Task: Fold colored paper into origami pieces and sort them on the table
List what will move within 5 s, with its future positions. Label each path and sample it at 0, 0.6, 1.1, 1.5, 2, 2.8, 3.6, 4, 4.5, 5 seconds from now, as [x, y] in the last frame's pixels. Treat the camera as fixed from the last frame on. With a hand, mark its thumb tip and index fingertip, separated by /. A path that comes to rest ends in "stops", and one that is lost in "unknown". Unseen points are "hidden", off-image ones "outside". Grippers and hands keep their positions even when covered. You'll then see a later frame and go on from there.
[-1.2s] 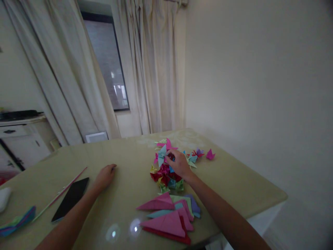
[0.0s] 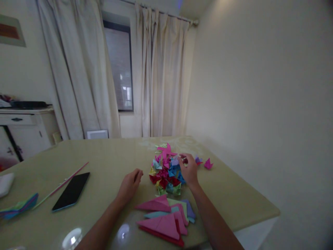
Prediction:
left hand: [142, 172]/[141, 177] [148, 177]/[145, 182] [159, 173]/[160, 171] [159, 177]/[160, 172] [155, 172]/[157, 171] [163, 193]/[164, 175] stops
right hand: [179, 155]/[179, 155] [176, 160]/[174, 168] [172, 163]/[170, 170] [183, 157]/[178, 163] unknown

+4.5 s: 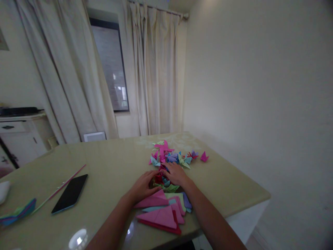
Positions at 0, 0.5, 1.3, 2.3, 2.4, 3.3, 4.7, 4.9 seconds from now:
left hand: [161, 189]/[162, 172] [160, 188]/[162, 173] [159, 184]/[160, 171] [157, 182]/[159, 169] stops

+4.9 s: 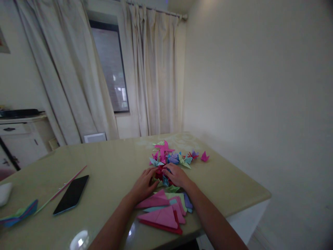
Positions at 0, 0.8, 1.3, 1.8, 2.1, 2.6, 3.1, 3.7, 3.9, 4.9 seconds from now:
small magenta origami flower: [204, 157] [204, 157] [204, 157] [199, 155] [197, 158] stops
magenta paper star: [164, 148] [164, 148] [164, 148] [159, 145] [163, 151] [154, 155] stops
pink folded paper triangle: [157, 200] [157, 200] [157, 200] [157, 200] [157, 200] hidden hidden [155, 151] [154, 156] [156, 160]
pink folded paper triangle: [161, 217] [169, 221] [179, 190] [185, 170] [183, 172] [191, 160] hidden hidden hidden hidden
red folded paper triangle: [166, 229] [166, 229] [166, 229] [166, 229] [181, 201] [198, 168] [184, 153] [177, 161] [173, 163] [152, 177]
left hand: [157, 181]/[160, 169] [167, 234]/[181, 203] [193, 202]/[197, 190] [176, 146]/[175, 143] [160, 151]/[160, 149] [145, 158]/[147, 155] [172, 205]/[171, 200] [158, 161]/[156, 151] [156, 171]/[158, 161] unknown
right hand: [162, 170]/[162, 169] [170, 158]/[166, 156] [200, 157]/[201, 152] [197, 167]/[197, 156] [182, 187]/[175, 171] [175, 170]/[170, 166] [159, 149]/[158, 147] [176, 172]/[172, 151] [169, 165]/[166, 150] [187, 156]/[188, 145]

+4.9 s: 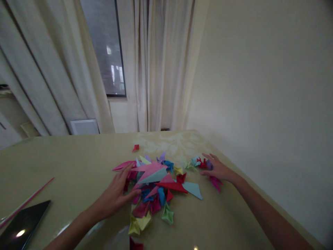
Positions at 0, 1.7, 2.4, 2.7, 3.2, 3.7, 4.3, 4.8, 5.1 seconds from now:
small magenta origami flower: [215, 182] [215, 182] [215, 182] [215, 182] [215, 182] [215, 182] [215, 182] [215, 182] [170, 189]
magenta paper star: [155, 170] [155, 170] [155, 170] [146, 190] [126, 191] [81, 205] stops
light blue folded paper triangle: [193, 189] [193, 189] [193, 189] [193, 189] [193, 189] [193, 189] [193, 189] [193, 189] [180, 196]
right hand: [200, 172]/[201, 153] [156, 184]/[152, 171] [165, 159]/[167, 150] [140, 158]/[144, 140] [130, 172]/[122, 161] [174, 175]/[172, 163] [158, 160]/[160, 150] [158, 165]/[157, 157] [173, 184]/[172, 176]

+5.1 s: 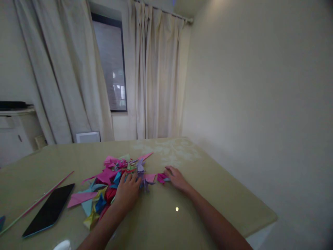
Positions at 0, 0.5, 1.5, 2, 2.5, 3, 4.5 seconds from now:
light blue folded paper triangle: [168, 179] [164, 185] [169, 179] [177, 165] [178, 167] [176, 168] [169, 183]
pink folded paper triangle: [150, 178] [150, 178] [150, 178] [166, 200] [163, 197] [162, 194] [166, 192]
left hand: [136, 188]/[141, 180] [154, 188]/[154, 181] [147, 185]/[151, 180] [163, 198]/[163, 191] [157, 194]/[157, 194] [158, 193]/[154, 195] [155, 178]/[153, 173]
right hand: [163, 171]/[163, 168] [163, 188]/[160, 185] [170, 182]/[171, 179] [177, 167]/[179, 164] [177, 166]/[179, 165] [176, 168]/[179, 169] [169, 183]/[170, 183]

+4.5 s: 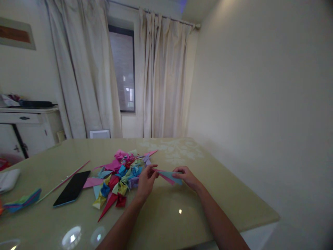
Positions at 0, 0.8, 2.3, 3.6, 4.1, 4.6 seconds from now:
small magenta origami flower: hidden hidden hidden [148, 169] [156, 174] [161, 171]
light blue folded paper triangle: [172, 176] [173, 173] [170, 173] [166, 209] [173, 208] [173, 208]
pink folded paper triangle: [169, 180] [172, 176] hidden hidden [178, 215] [178, 215]
left hand: [159, 170]/[158, 166] [164, 174]/[164, 169] [159, 170]/[160, 168] [149, 169]/[151, 170] [156, 170]/[155, 166] [142, 162]/[142, 160]
right hand: [172, 175]/[173, 176] [173, 169]/[175, 172] [167, 178]/[168, 171] [165, 222]/[162, 207] [157, 172]/[155, 170] [163, 173]/[164, 173]

